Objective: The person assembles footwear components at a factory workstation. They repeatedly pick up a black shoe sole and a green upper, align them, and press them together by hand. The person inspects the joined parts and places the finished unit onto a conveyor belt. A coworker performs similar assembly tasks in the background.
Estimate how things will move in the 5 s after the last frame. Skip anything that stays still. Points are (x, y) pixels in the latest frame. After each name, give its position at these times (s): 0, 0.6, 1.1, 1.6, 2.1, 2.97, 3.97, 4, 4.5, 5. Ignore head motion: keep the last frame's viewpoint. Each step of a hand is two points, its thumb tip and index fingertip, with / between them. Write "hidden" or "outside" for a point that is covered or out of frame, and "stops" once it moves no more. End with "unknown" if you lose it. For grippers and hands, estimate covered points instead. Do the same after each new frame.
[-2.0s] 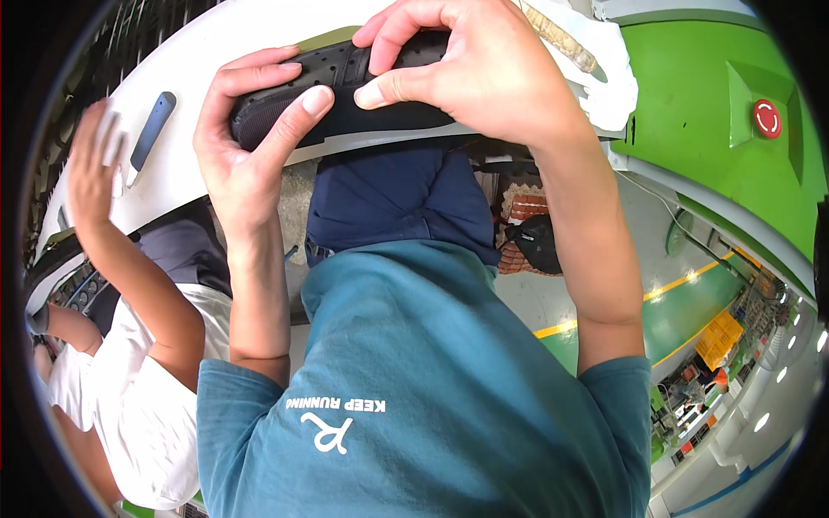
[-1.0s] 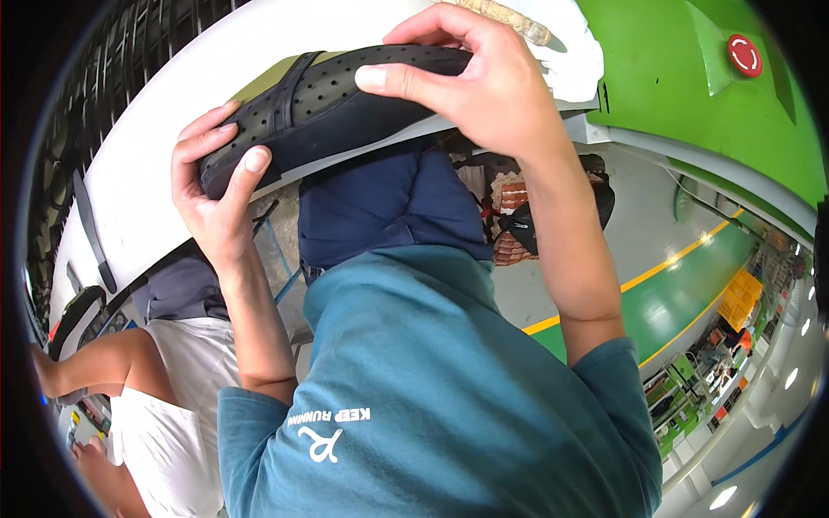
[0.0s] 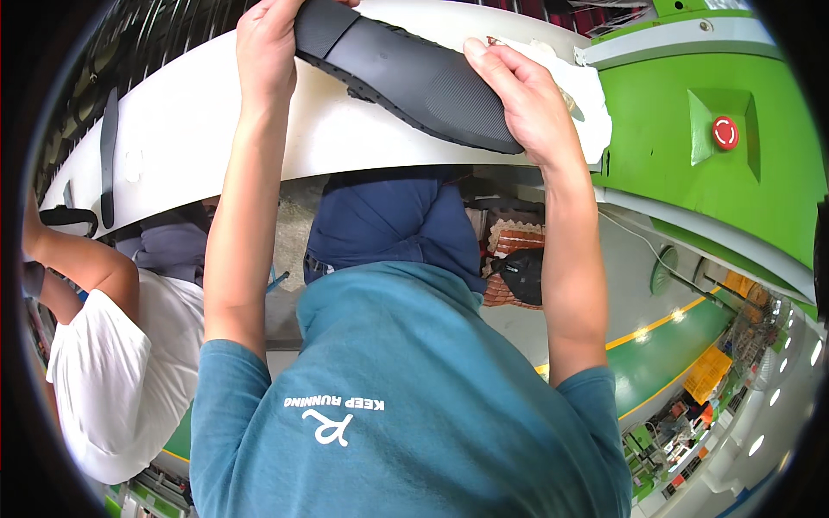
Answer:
black dotted shoe with sole on green last: (404, 78) (403, 84) (376, 94) (346, 85) (356, 83) (366, 71) (390, 69) (388, 66) (393, 70) (385, 81)
left hand: outside (406, 175)/(364, 82) (351, 126)/(338, 73) (296, 78)/(295, 60) (318, 84)/(309, 69) (337, 63)/(311, 61) (326, 46)/(309, 72) (319, 43)/(305, 74) (307, 44)/(304, 79) (329, 132)/(302, 92)
right hand: (471, 47)/(463, 74) (420, 128)/(414, 129) (399, 112)/(429, 78) (385, 67)/(413, 34) (394, 68)/(413, 40) (402, 69)/(419, 35) (433, 23)/(434, 7) (436, 27)/(436, 11) (427, 59)/(434, 30) (451, 95)/(455, 50)

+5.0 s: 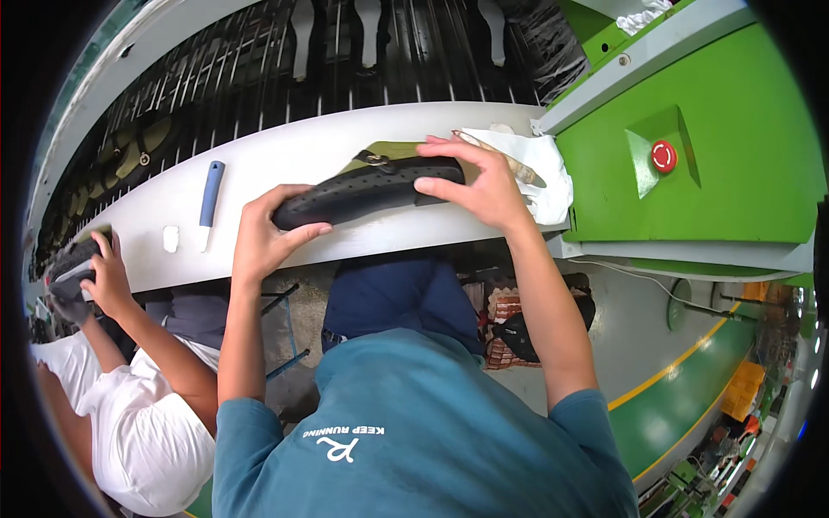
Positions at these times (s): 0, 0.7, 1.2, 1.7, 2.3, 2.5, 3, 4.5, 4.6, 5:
black dotted shoe with sole on green last: (369, 185) (393, 210) (456, 206) (517, 153) (518, 125) (496, 119) (475, 160) (438, 161) (446, 167) (432, 190)
left hand: (330, 229)/(306, 196) (381, 248)/(371, 187) (465, 250)/(467, 178) (496, 131)/(522, 97) (471, 55)/(512, 63) (432, 41)/(490, 53) (450, 87)/(481, 82) (450, 219)/(397, 123) (450, 224)/(398, 128) (448, 238)/(397, 151)
right hand: (422, 191)/(421, 151) (380, 279)/(369, 174) (460, 248)/(444, 154) (540, 131)/(492, 122) (547, 71)/(503, 97) (541, 71)/(507, 105) (487, 100)/(443, 97) (451, 106)/(465, 95) (479, 101)/(486, 97) (442, 150)/(436, 131)

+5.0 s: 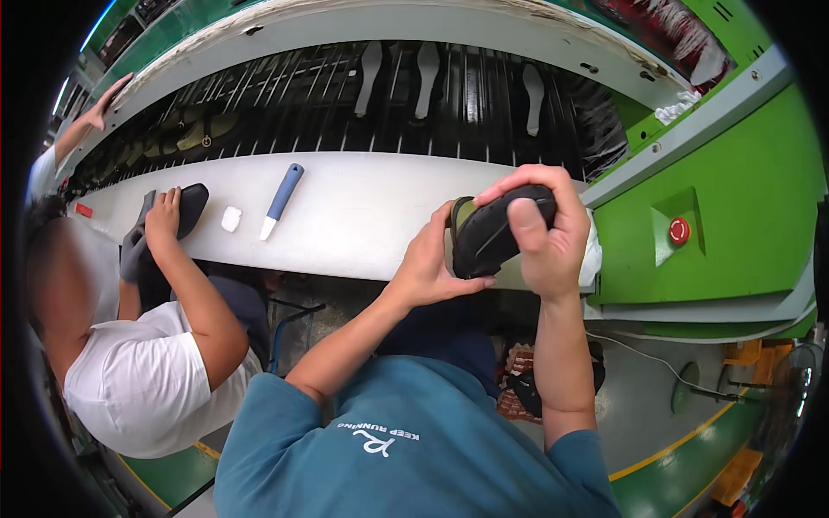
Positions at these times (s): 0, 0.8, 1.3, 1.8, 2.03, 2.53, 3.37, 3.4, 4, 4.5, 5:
black dotted shoe with sole on green last: (492, 233) (488, 224) (482, 221) (240, 24) hidden outside (198, 9) stops
black shoe sole: outside outside outside outside outside outside (538, 171) (531, 174) (436, 222) (465, 214) (461, 213)
black shoe upper on green last: (368, 78) (368, 78) (368, 78) (368, 78) (368, 78) (368, 78) (368, 78) (368, 78) (368, 78) (358, 76) (337, 82)
left hand: (489, 283)/(460, 198) (448, 291)/(398, 199) (431, 279)/(398, 205) (100, 217)/(119, 126) unknown
right hand: (513, 200)/(508, 186) (614, 180)/(589, 173) (610, 185)/(587, 179) (605, 176)/(562, 134) (544, 208)/(525, 191) (499, 227)/(493, 226) (549, 158)/(529, 137) (537, 164)/(528, 147) (442, 247)/(445, 223) (469, 202)/(470, 208) (466, 195)/(464, 201)

